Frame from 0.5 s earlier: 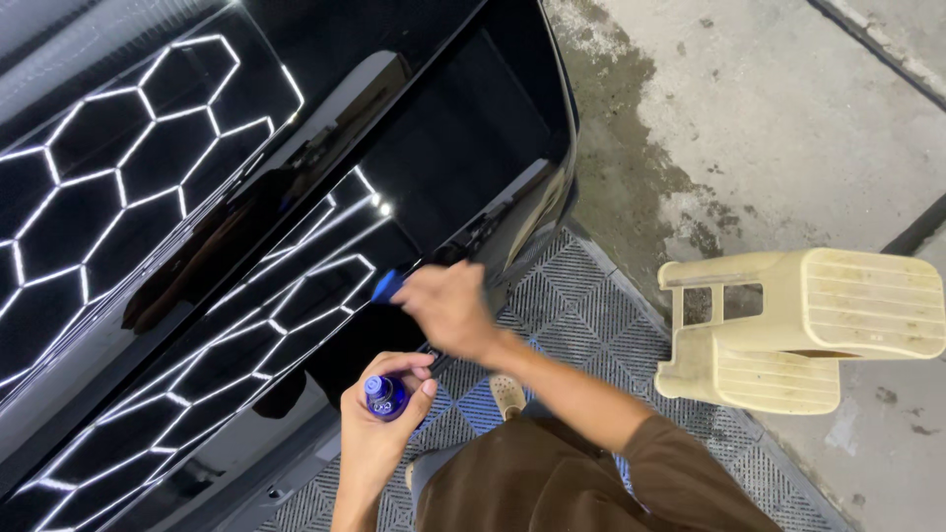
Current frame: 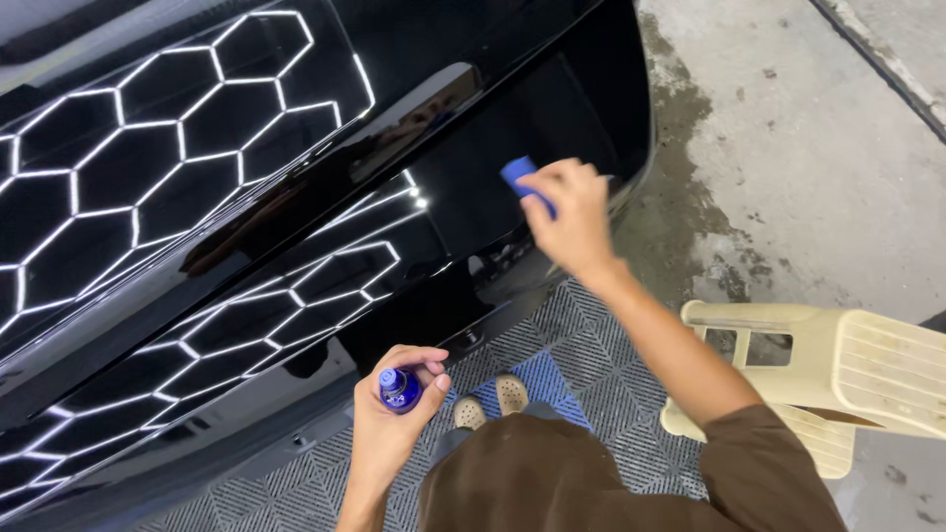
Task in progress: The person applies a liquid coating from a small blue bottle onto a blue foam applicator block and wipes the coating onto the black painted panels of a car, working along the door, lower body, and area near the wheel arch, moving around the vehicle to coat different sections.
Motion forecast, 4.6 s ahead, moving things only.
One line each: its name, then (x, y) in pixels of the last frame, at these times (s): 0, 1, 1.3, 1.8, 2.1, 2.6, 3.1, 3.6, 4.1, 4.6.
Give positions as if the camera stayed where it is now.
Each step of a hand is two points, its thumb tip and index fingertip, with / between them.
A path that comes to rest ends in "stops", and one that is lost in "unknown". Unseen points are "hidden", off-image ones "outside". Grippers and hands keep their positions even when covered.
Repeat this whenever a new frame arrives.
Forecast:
small blue bottle: (398, 389) (425, 339) (517, 260) (565, 224) (577, 224) (601, 213) (578, 231) (555, 242) (525, 260) (491, 275)
blue foam applicator block: (528, 185) (536, 112) (604, 32) (628, 14) (631, 25) (638, 145) (608, 101) (563, 120) (549, 184) (496, 205)
left hand: (450, 381)/(448, 359) (473, 328)/(468, 308) (560, 251)/(555, 231) (606, 216)/(597, 198) (617, 217)/(609, 200) (640, 210)/(633, 193) (618, 222)/(610, 204) (598, 230)/(589, 211) (567, 243)/(558, 224) (536, 258)/(529, 240)
right hand: (530, 204)/(526, 185) (533, 129)/(528, 112) (598, 47)/(596, 28) (626, 8)/outside (630, 19)/(631, 4) (644, 155)/(641, 142) (626, 108)/(614, 106) (586, 124)/(570, 124) (564, 173)/(545, 175) (525, 196)/(498, 202)

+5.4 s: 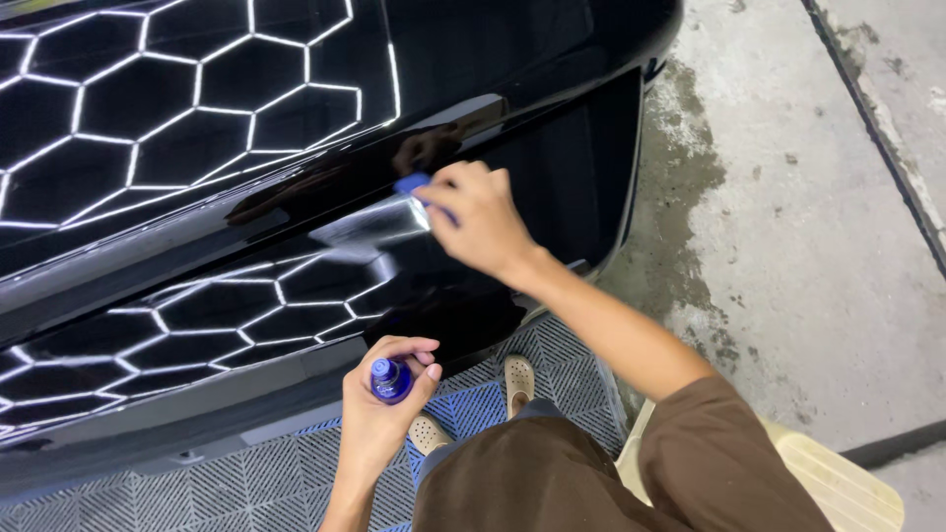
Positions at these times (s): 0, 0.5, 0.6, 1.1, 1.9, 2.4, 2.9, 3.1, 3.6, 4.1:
small blue bottle: (389, 380) (417, 355) (408, 359) (379, 405) (365, 439) (423, 378) (455, 359) (464, 361) (447, 398) (321, 462)
blue foam applicator block: (424, 197) (627, 102) (589, 123) (440, 234) (435, 301) (620, 141) (636, 104) (635, 132) (624, 258) (409, 349)
left hand: (440, 369)/(438, 349) (465, 348)/(463, 328) (458, 353)/(456, 332) (430, 399)/(429, 376) (418, 435)/(418, 413) (472, 374)/(471, 353) (504, 351)/(500, 331) (513, 358)/(509, 337) (492, 405)/(494, 384) (373, 464)/(376, 443)
right hand: (433, 214)/(423, 198) (616, 107)/(619, 90) (579, 138)/(582, 121) (450, 265)/(444, 246) (438, 322)/(432, 305) (615, 147)/(619, 127) (638, 91)/(639, 81) (635, 122)/(638, 109) (620, 268)/(632, 251) (415, 366)/(413, 358)

